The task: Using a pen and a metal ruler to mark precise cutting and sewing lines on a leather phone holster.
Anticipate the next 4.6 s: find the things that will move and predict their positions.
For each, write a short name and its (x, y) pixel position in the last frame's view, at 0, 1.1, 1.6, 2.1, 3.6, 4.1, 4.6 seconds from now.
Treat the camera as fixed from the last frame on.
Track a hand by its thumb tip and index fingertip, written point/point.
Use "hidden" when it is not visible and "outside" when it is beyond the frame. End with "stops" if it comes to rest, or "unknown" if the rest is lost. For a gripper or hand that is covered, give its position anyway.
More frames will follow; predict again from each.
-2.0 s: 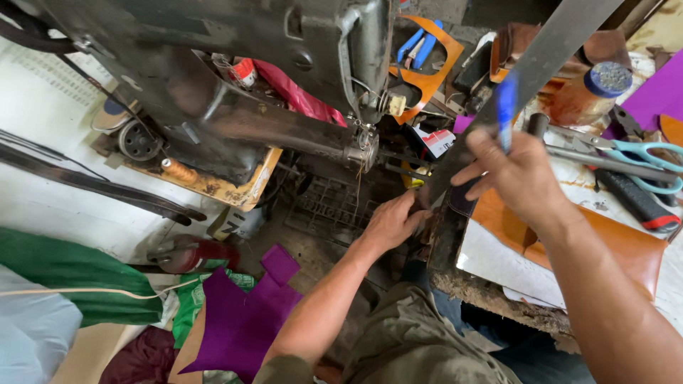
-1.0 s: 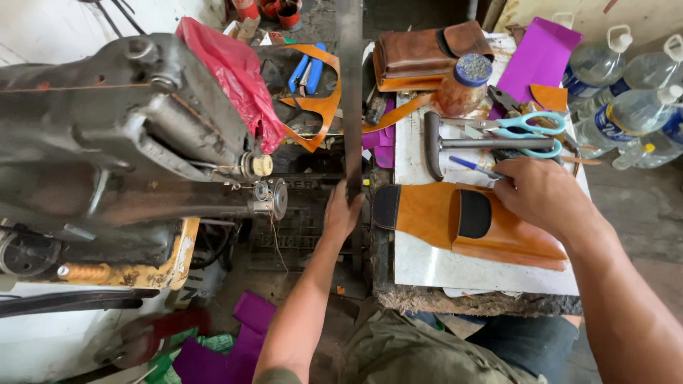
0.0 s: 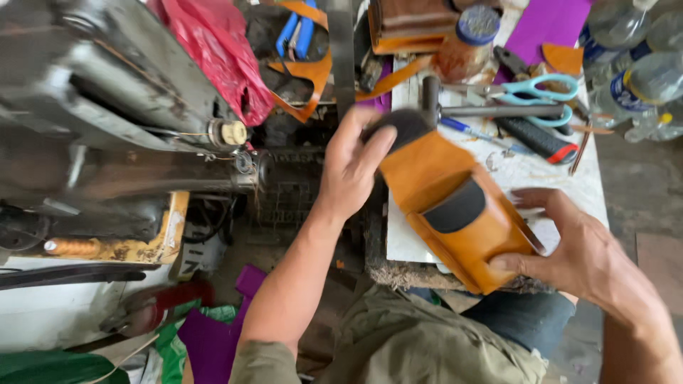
tan leather phone holster: (454, 205) (543, 145) (529, 150) (529, 150) (527, 148) (530, 154) (536, 151)
left hand: (394, 138)/(395, 132) (483, 160)/(482, 171) (477, 160)/(484, 169) (472, 165)/(475, 176) (473, 168)/(487, 154) (481, 183)/(491, 143) (476, 178)/(489, 142)
right hand: (502, 269)/(524, 206) (526, 213)/(530, 183) (518, 209)/(533, 184) (578, 172)/(557, 186) (569, 169)/(551, 168) (575, 162)/(557, 174) (571, 173)/(564, 171)

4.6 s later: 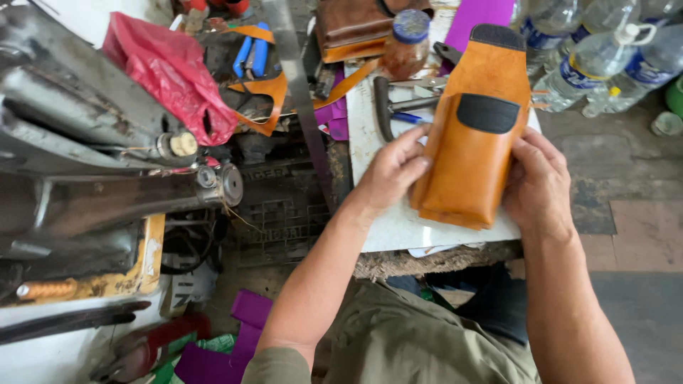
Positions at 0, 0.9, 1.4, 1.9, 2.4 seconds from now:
tan leather phone holster: (476, 133) (476, 117) (523, 112) (547, 121) (541, 124)
left hand: (430, 166)/(437, 133) (418, 149)/(428, 116) (436, 168)/(451, 148) (437, 167)/(434, 176) (463, 203)/(448, 165)
right hand: (513, 150)/(507, 149) (476, 210)/(474, 193) (564, 142)/(560, 146) (566, 165)/(567, 166) (552, 177)/(558, 173)

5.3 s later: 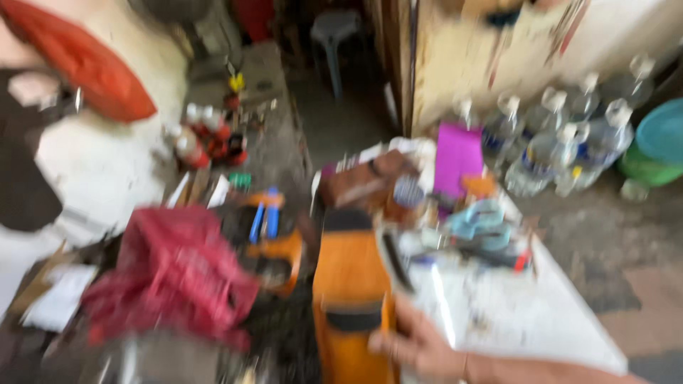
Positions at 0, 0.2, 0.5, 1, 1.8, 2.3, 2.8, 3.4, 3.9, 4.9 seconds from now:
tan leather phone holster: (352, 304) (369, 326) outside outside outside outside outside outside outside outside
right hand: (375, 345)/(361, 305) (390, 374)/(379, 326) outside outside outside/(501, 370) outside outside outside outside outside

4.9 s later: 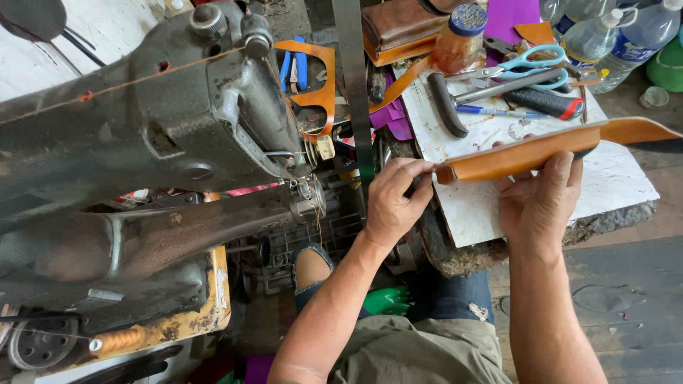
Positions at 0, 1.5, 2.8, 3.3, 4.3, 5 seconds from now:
tan leather phone holster: (534, 153) (533, 173) (523, 149) (513, 144) (475, 197) (443, 233)
left hand: (428, 178)/(433, 170) (427, 184)/(422, 181) (421, 179)/(423, 171) (413, 190)/(418, 180) (423, 246)/(432, 208) (427, 235)/(431, 204)
right hand: (565, 165)/(555, 150) (572, 192)/(558, 144) (543, 165)/(553, 145) (522, 170)/(546, 158) (525, 184)/(536, 155) (499, 209)/(480, 208)

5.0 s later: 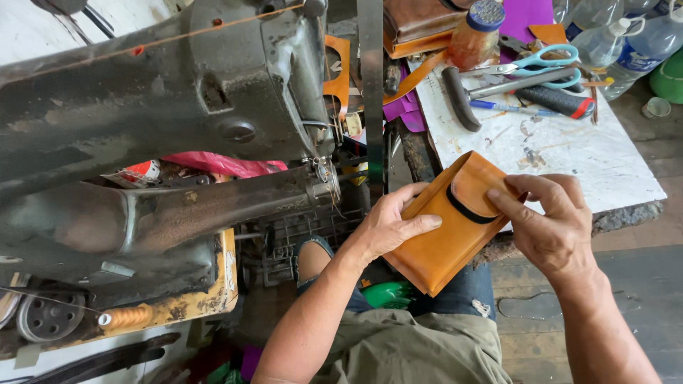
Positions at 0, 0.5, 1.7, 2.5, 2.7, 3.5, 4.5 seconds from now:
tan leather phone holster: (454, 222) (449, 223) (487, 174) (487, 183) (485, 183) (487, 187) (470, 189)
left hand: (439, 223)/(441, 195) (439, 223)/(444, 198) (488, 178)/(467, 158) (482, 187)/(468, 167) (482, 183)/(471, 165) (488, 186)/(473, 171) (468, 201)/(454, 160)
right hand: (511, 200)/(492, 198) (519, 208)/(488, 205) (511, 171)/(513, 154) (504, 184)/(508, 162) (504, 184)/(508, 162) (504, 186)/(507, 163) (492, 203)/(517, 161)

